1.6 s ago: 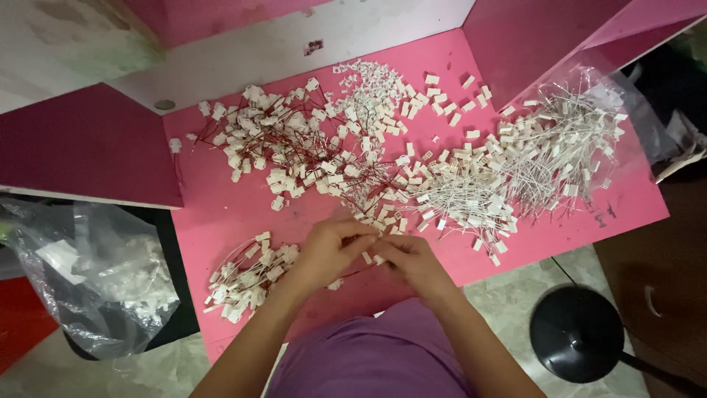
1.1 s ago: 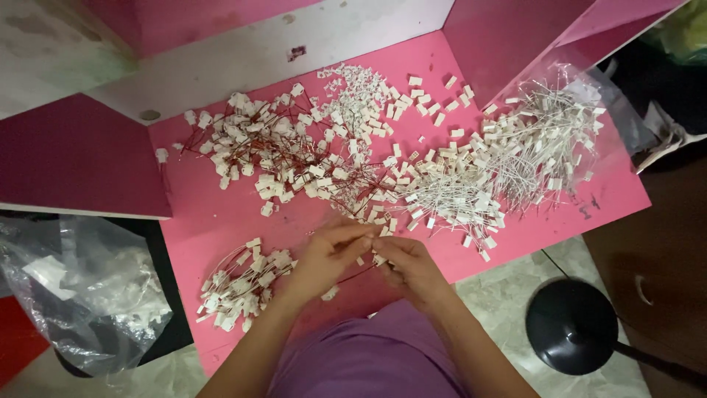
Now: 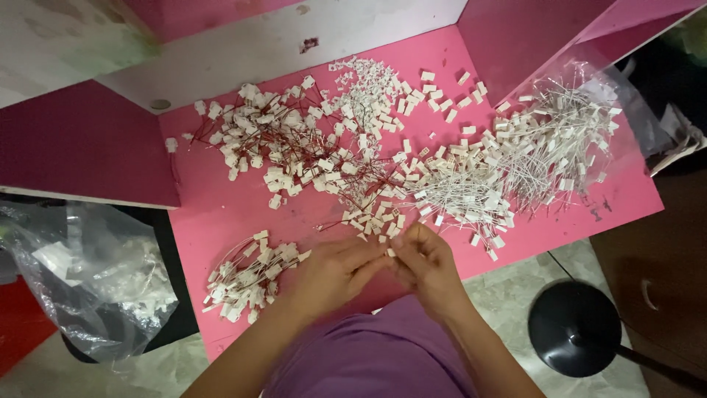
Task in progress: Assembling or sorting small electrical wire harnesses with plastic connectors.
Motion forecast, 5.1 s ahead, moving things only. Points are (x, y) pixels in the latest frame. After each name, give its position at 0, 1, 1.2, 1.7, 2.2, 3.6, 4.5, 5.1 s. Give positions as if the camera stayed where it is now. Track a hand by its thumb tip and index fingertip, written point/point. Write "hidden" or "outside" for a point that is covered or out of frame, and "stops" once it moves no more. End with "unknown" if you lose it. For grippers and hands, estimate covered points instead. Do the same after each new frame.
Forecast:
red wire harness with white plug: (387, 254) (414, 270) (397, 271) (402, 270) (404, 280) (402, 279) (419, 250) (399, 249)
white wire pair with white connector: hidden (442, 222) (421, 226) (411, 225) (387, 264) (367, 279) (403, 254) (395, 246)
left hand: (385, 265)/(382, 251) (431, 225)/(433, 224) (414, 220)/(417, 220) (410, 226)/(419, 233) (405, 234)/(413, 242) (399, 248)/(406, 258) (393, 267)/(391, 273) (390, 255)/(385, 264)
right hand: (398, 237)/(401, 252) (439, 238)/(425, 240) (417, 240)/(406, 241) (437, 229)/(427, 216) (440, 228)/(433, 227) (428, 237)/(419, 236) (436, 226)/(423, 237) (406, 234)/(399, 235)

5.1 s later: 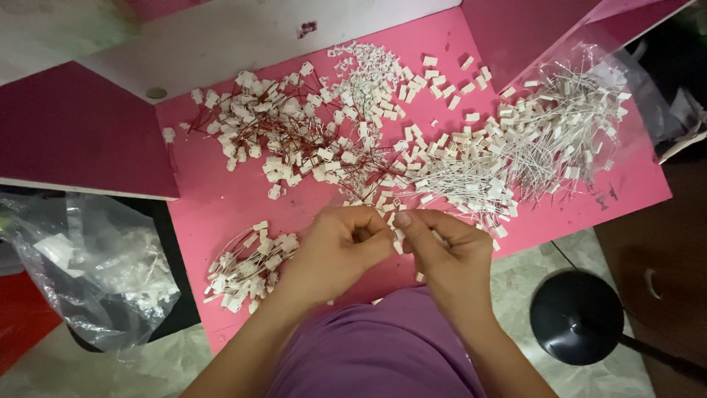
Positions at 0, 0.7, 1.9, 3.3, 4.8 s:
red wire harness with white plug: (398, 235) (391, 237) (383, 258) (389, 226) hidden
white wire pair with white connector: (393, 232) (388, 234) (363, 267) (370, 228) hidden
left hand: (388, 241)/(384, 251) (380, 244)/(373, 245) (344, 196)/(346, 195) (382, 233)/(389, 211) (277, 199)/(276, 193)
right hand: (405, 220)/(399, 221) (397, 224)/(391, 223) (406, 224)/(409, 244) (401, 211)/(398, 209) (393, 216)/(381, 225)

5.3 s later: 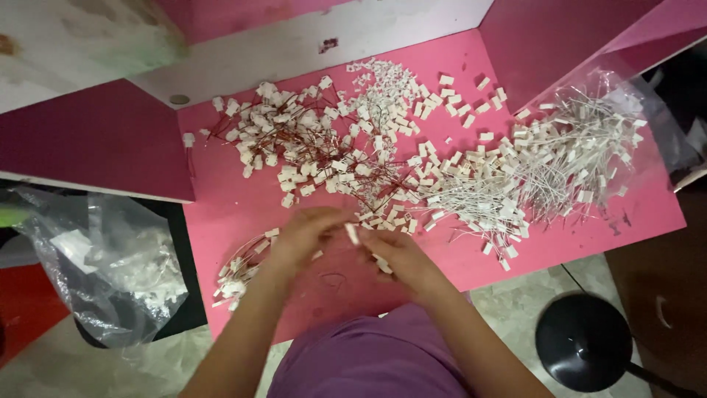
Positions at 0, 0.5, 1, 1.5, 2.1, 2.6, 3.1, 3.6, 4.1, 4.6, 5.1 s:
red wire harness with white plug: (350, 232) (358, 247) (395, 239) (393, 234) (385, 238) (392, 240) (396, 247) (390, 238) (392, 240) (392, 243) (380, 244)
left hand: (344, 212)/(349, 219) (362, 211)/(369, 212) (390, 254)/(391, 248) (389, 246)/(390, 241) (385, 242)/(386, 243) (378, 246)/(380, 245) (382, 262)/(375, 265) (383, 253)/(375, 257) (382, 249)/(385, 251) (385, 252)/(380, 251) (364, 243)/(372, 235)
right hand: (367, 234)/(358, 245) (361, 266)/(357, 264) (416, 221)/(403, 221) (418, 224)/(408, 225) (409, 226)/(397, 221) (406, 248)/(392, 221) (421, 229)/(405, 216) (406, 235)/(402, 224) (413, 234)/(405, 228) (411, 240)/(404, 239) (417, 242)/(407, 241)

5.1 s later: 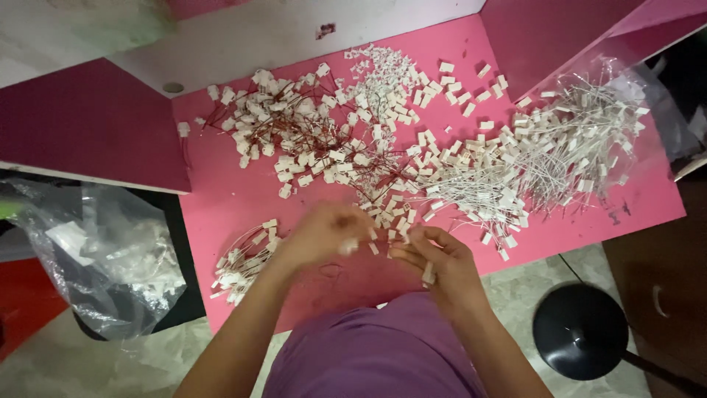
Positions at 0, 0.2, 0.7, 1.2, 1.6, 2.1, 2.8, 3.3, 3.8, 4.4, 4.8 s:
red wire harness with white plug: (381, 237) (410, 241) (384, 250) (383, 245) (389, 234) (395, 229) (395, 228) (406, 240) (412, 279) (465, 277) (435, 264)
white wire pair with white connector: hidden hidden hidden hidden hidden hidden hidden hidden hidden (455, 220) (429, 204)
short red wire with metal terminals: (346, 214) (348, 213) (370, 204) (395, 223) (392, 221) (386, 231) (384, 231) hidden hidden hidden hidden
left hand: (366, 235)/(374, 227) (347, 198)/(348, 198) (364, 207)/(364, 194) (393, 230)/(403, 219) (388, 231)/(396, 218) (396, 235)/(398, 218) (398, 235)/(399, 217) (403, 247)/(403, 230) (440, 219)/(437, 219) (443, 223)/(433, 216) (403, 213)/(402, 217)
right hand: (419, 235)/(409, 233) (432, 232)/(422, 235) (399, 227)/(394, 235) (406, 224)/(395, 224) (408, 221)/(397, 226) (416, 221)/(413, 219) (423, 220)/(422, 221) (421, 236)/(422, 238) (437, 255)/(428, 265) (473, 253)/(484, 242) (441, 237)/(452, 221)

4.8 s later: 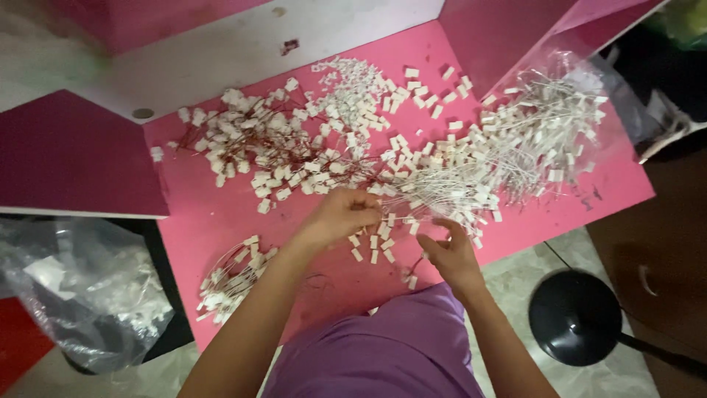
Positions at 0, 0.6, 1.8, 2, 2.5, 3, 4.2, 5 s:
red wire harness with white plug: (415, 265) (412, 278) (406, 304) (427, 303) (432, 306) (392, 285) (400, 238) (386, 238)
white wire pair with white connector: (402, 208) (414, 214) (357, 281) (363, 287) (363, 286) (369, 232) (356, 236) (364, 234)
left hand: (377, 219)/(378, 223) (346, 181)/(358, 181) (383, 243)/(390, 251) (391, 257)/(398, 269) (384, 252)/(393, 270) (384, 246)/(386, 248) (374, 243)/(366, 254) (378, 246)/(371, 251)
right hand: (418, 239)/(428, 222) (411, 228)/(397, 233) (419, 230)/(401, 224) (421, 230)/(408, 229) (425, 232)/(402, 237) (417, 222)/(404, 231) (420, 229)/(402, 226) (397, 234)/(387, 227)

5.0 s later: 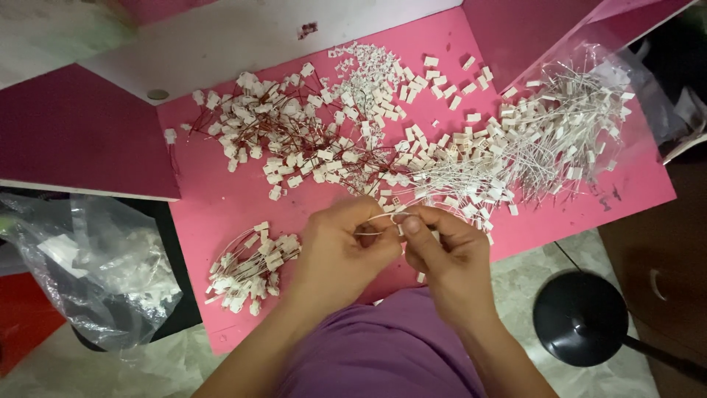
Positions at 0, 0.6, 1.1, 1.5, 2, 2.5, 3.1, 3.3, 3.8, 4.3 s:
red wire harness with white plug: (400, 227) (402, 226) (407, 231) (404, 232) (396, 234) (386, 238) (389, 277) (380, 260) (381, 264) (368, 239)
white wire pair with white connector: (378, 221) (370, 219) hidden hidden hidden hidden (377, 257) (369, 247) (361, 274) (353, 246)
left hand: (392, 234)/(385, 238) (387, 220)/(389, 208) (384, 238)/(376, 238) (391, 241)/(387, 238) (389, 247)/(388, 240) (384, 258)/(378, 252) (363, 263)/(365, 265) (353, 220)/(353, 219) (357, 195)/(359, 182) (339, 194)/(338, 180)
right hand: (412, 223)/(401, 215) (417, 228)/(410, 215) (428, 222)/(412, 218) (421, 227)/(409, 218) (407, 229)/(399, 225) (395, 240)/(389, 236) (411, 254)/(405, 257) (398, 246)/(393, 253) (396, 247)/(391, 255) (374, 225)/(369, 229)

